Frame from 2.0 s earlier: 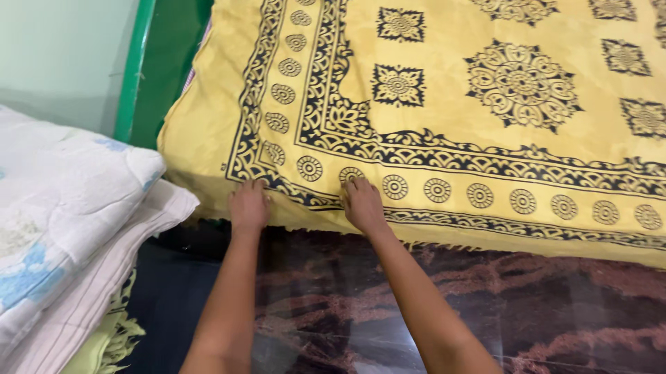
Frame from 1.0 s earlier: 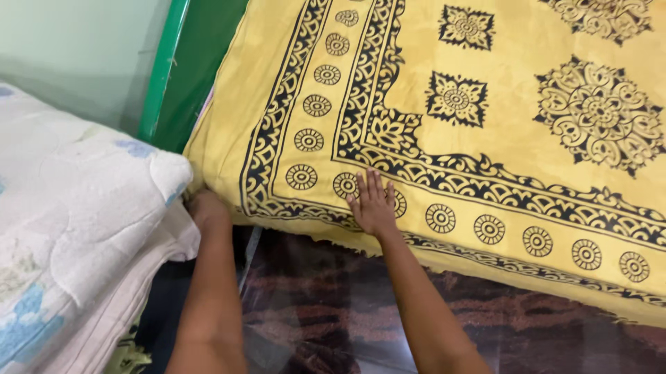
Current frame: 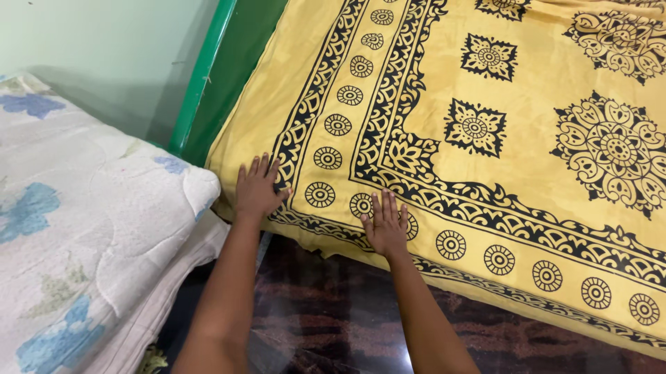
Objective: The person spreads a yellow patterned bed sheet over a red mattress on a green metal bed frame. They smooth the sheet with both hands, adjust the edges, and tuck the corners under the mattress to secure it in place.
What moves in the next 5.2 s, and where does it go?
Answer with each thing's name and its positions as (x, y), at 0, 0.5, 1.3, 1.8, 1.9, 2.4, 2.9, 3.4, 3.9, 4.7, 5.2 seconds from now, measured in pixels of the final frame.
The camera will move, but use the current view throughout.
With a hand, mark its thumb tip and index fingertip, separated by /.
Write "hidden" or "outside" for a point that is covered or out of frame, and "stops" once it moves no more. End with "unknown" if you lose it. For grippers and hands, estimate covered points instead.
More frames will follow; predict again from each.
yellow patterned bed sheet: (473, 145) (483, 154) (175, 8) stops
green metal bed frame: (224, 68) (224, 68) (224, 68) (224, 68) (224, 68) outside outside outside outside outside outside
folded white quilt with blue flowers: (88, 218) (88, 218) (88, 218) (88, 218) (88, 218) (88, 218) (88, 218) (88, 218) (88, 218) (88, 218) outside
left hand: (289, 190)/(275, 158) (263, 202)/(239, 173) (265, 149)/(236, 104) (243, 102)/(211, 66) (242, 96)/(211, 64) (222, 81)/(199, 69) (193, 69)/(166, 57) (177, 73)/(144, 62) (161, 84)/(130, 71) (186, 106)/(175, 86) (33, 104)/outside
right hand: (364, 217)/(376, 193) (362, 212)/(377, 187) (382, 145)/(388, 124) (309, 72)/(309, 53) (290, 68)/(288, 49) (219, 75)/(199, 45) (177, 45)/(161, 33) (161, 53)/(144, 44) (137, 58)/(127, 52) (196, 95)/(191, 81) (82, 102)/(111, 102)

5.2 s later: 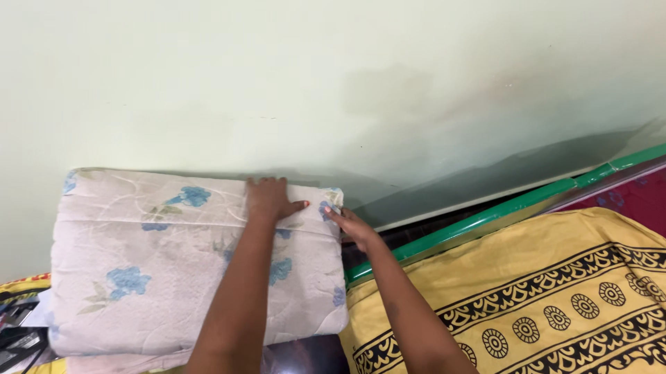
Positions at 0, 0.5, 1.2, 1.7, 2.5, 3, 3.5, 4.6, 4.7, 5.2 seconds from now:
folded white quilt with blue flowers: (198, 255) (193, 231) (164, 231) (192, 226) (148, 237) (166, 234) (152, 206) (153, 248) (152, 246) (217, 213)
folded pale pink cloth: (130, 364) (130, 364) (130, 364) (130, 364) (130, 364) (247, 313) (245, 280) (110, 373) stops
left hand: (308, 206)/(281, 184) (290, 188)/(260, 158) (204, 186)/(197, 168) (255, 209)/(242, 182) (189, 261)/(169, 246) (193, 295)/(215, 307) (154, 260)/(161, 236) (144, 274)/(93, 294) (167, 255)/(120, 261) (308, 154)/(279, 123)
right hand: (327, 212)/(338, 210) (320, 182)/(339, 168) (289, 197)/(291, 189) (294, 190)/(285, 190) (267, 201)/(265, 209) (258, 223)/(263, 216) (213, 185)/(221, 170) (255, 222)/(271, 204) (264, 215)/(273, 195) (388, 134)/(397, 111)

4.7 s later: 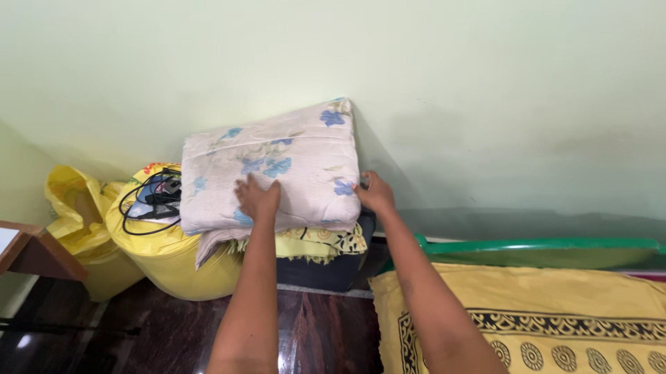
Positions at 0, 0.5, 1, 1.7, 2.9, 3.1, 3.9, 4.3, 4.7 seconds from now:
folded white quilt with blue flowers: (273, 171) (325, 166) (325, 166) (325, 166) hidden hidden hidden hidden hidden
left hand: (277, 183)/(247, 175) (413, 146)/(401, 115) (586, 164)/(595, 123) outside outside outside outside outside outside
right hand: (354, 186)/(367, 175) (490, 154)/(506, 138) (658, 180)/outside outside outside outside outside outside unknown

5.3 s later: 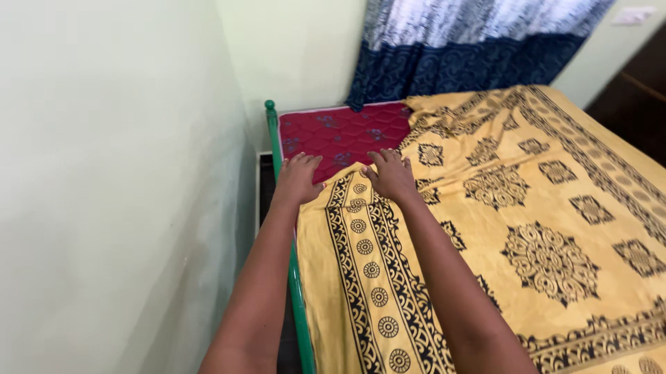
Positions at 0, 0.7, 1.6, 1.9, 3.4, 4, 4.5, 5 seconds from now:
left hand: (323, 188)/(318, 156) (420, 202)/(424, 170) (512, 238)/(524, 209) (533, 253)/(546, 225) (561, 262)/(583, 236) (533, 222)/(552, 196) (490, 180)/(507, 156) (468, 176)/(484, 155)
right hand: (364, 169)/(371, 152) (473, 201)/(484, 186) (568, 254)/(584, 242) (590, 272)/(607, 262) (643, 290)/(664, 282) (601, 250)/(622, 242) (544, 205)/(563, 200) (523, 197)/(540, 192)

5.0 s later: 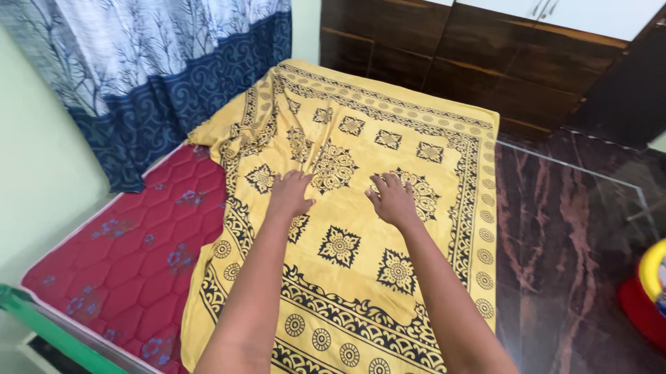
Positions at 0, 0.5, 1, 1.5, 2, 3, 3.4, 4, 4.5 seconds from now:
yellow patterned bed sheet: (354, 187) (354, 187) (354, 187) (354, 187) (354, 187) (354, 187) (270, 160) (259, 185) (265, 197)
left hand: (313, 204)/(311, 175) (292, 206)/(288, 177) (270, 206)/(269, 182) (244, 195)/(244, 171) (200, 195)/(200, 173) (162, 218)/(162, 201) (170, 219)/(168, 206) (174, 241)/(173, 235) (200, 231)/(214, 246)
right hand: (367, 193)/(373, 178) (346, 193)/(352, 179) (330, 201)/(340, 186) (298, 191)/(309, 179) (249, 181)/(260, 169) (198, 204)/(206, 194) (183, 209)/(190, 201) (184, 223)/(187, 223) (212, 211)/(213, 209)

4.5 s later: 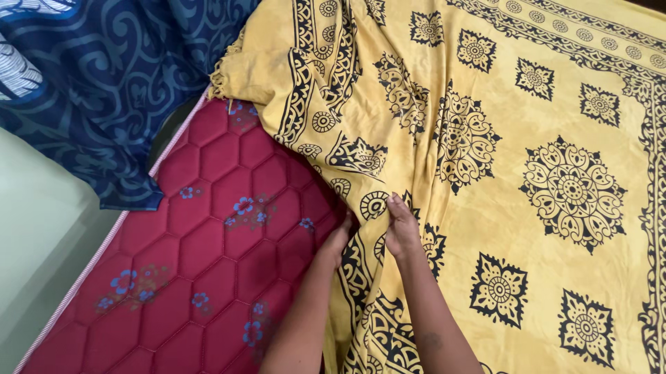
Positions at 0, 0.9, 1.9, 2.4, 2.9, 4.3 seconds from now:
yellow patterned bed sheet: (473, 177) (457, 121) (389, 79) (367, 83) (328, 107) (327, 141)
left hand: (348, 212)/(357, 224) (286, 125)/(274, 118) (68, 183)/(79, 190) (56, 243)/(29, 259) (27, 288)/(25, 282) (84, 248)/(59, 237)
right hand: (391, 198)/(386, 192) (337, 152)/(349, 126) (241, 178)/(240, 166) (195, 203)/(188, 180) (139, 252)/(133, 247) (140, 149)/(127, 140)

